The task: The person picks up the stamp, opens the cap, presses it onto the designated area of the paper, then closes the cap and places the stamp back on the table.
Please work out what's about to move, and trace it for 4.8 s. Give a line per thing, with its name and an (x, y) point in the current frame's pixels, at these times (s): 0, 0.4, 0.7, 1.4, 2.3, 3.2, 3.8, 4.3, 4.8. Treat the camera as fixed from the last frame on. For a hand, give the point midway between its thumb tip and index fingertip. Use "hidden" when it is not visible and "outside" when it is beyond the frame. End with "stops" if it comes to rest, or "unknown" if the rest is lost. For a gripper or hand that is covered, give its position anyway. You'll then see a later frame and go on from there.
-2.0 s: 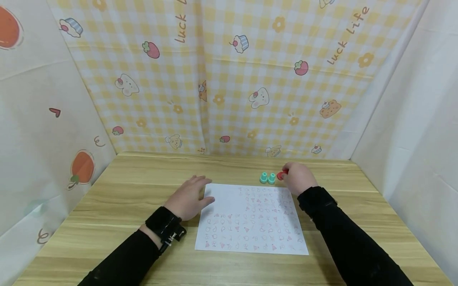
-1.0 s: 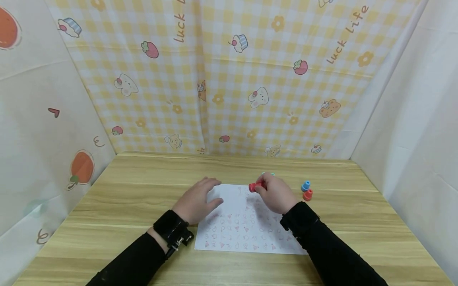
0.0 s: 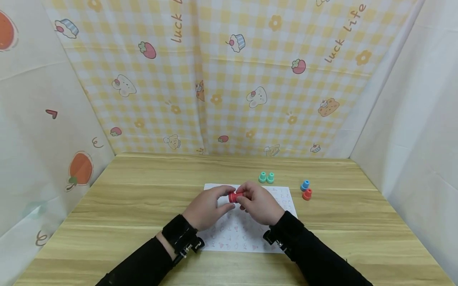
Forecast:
red stamp: (235, 197) (235, 198) (235, 198) (235, 200) (234, 199) (244, 187) (241, 190) (239, 194) (239, 196)
red stamp cap: (231, 198) (230, 198) (230, 199) (230, 200) (230, 199) (222, 190) (218, 187) stops
left hand: (233, 199) (233, 201) (232, 202) (231, 203) (230, 202) (224, 193) (220, 190) stops
right hand: (235, 199) (233, 199) (230, 199) (228, 198) (228, 197) (239, 188) (237, 191) (236, 196) (235, 197)

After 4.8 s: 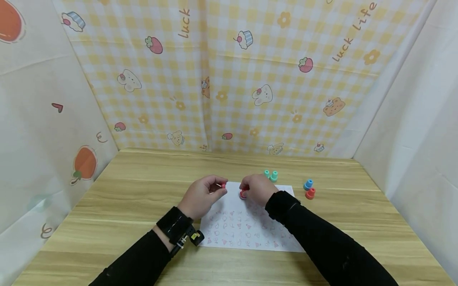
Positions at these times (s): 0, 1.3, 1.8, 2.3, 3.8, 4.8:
red stamp cap: (224, 185) (225, 187) (225, 187) (225, 187) (237, 191) (237, 194)
left hand: (225, 188) (226, 190) (226, 190) (226, 190) (237, 194) (238, 198)

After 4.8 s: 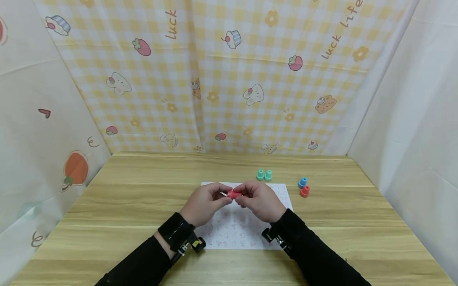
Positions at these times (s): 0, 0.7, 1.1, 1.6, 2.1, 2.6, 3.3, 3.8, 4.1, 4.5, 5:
red stamp: (235, 195) (234, 196) (234, 197) (234, 197) (248, 193) (282, 190) (301, 194) (307, 196) (309, 198) stops
red stamp cap: (230, 195) (230, 196) (230, 197) (230, 197) (244, 195) (279, 192) (298, 196) (305, 199) (307, 201) stops
left hand: (231, 198) (230, 199) (231, 201) (231, 201) (228, 198) (220, 198) (211, 196) unknown
right hand: (231, 198) (231, 200) (231, 200) (231, 200) (246, 194) (280, 188) (299, 193) (305, 197) (308, 198) stops

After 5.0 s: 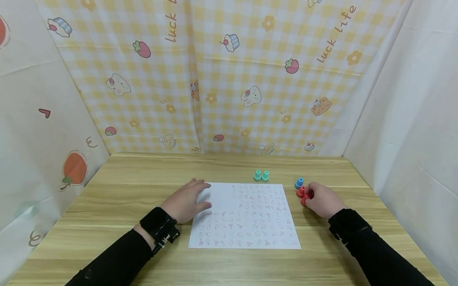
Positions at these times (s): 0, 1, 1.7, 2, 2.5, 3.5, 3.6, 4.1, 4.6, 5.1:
mint green stamp: (266, 176) (266, 176) (265, 175) (264, 176) (268, 176) (239, 188) (237, 189) (233, 193) stops
mint green stamp cap: (266, 180) (266, 180) (264, 179) (264, 179) (266, 180) (235, 189) (232, 192) (228, 194) stops
right hand: (305, 200) (270, 176) (264, 172) (264, 173) (267, 174) (240, 189) (237, 191) (233, 194) (231, 196) (228, 197)

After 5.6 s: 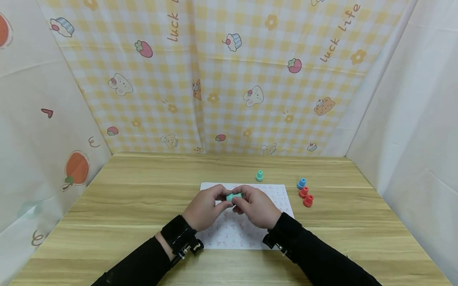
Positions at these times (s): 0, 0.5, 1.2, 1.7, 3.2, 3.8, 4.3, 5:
mint green stamp cap: (229, 198) (229, 198) (228, 199) (225, 199) (214, 193) stops
left hand: (229, 203) (230, 203) (229, 203) (227, 203) (215, 195) stops

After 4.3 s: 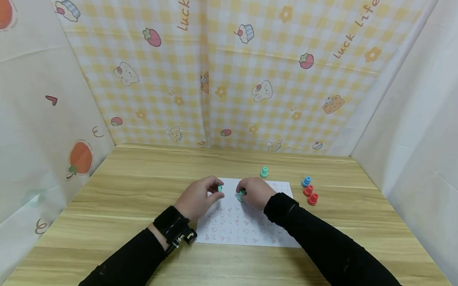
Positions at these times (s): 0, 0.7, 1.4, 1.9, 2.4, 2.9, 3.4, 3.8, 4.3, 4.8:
mint green stamp: (240, 195) (240, 196) (241, 194) (252, 175) (250, 182) (244, 187) (241, 191) stops
mint green stamp cap: (220, 188) (221, 189) (221, 189) (220, 189) (226, 188) (233, 188) (236, 191) stops
left hand: (221, 192) (222, 192) (221, 192) (222, 192) (228, 190) (233, 191) (237, 193) stops
right hand: (237, 197) (237, 198) (237, 199) (249, 177) (249, 183) (242, 189) (240, 193) stops

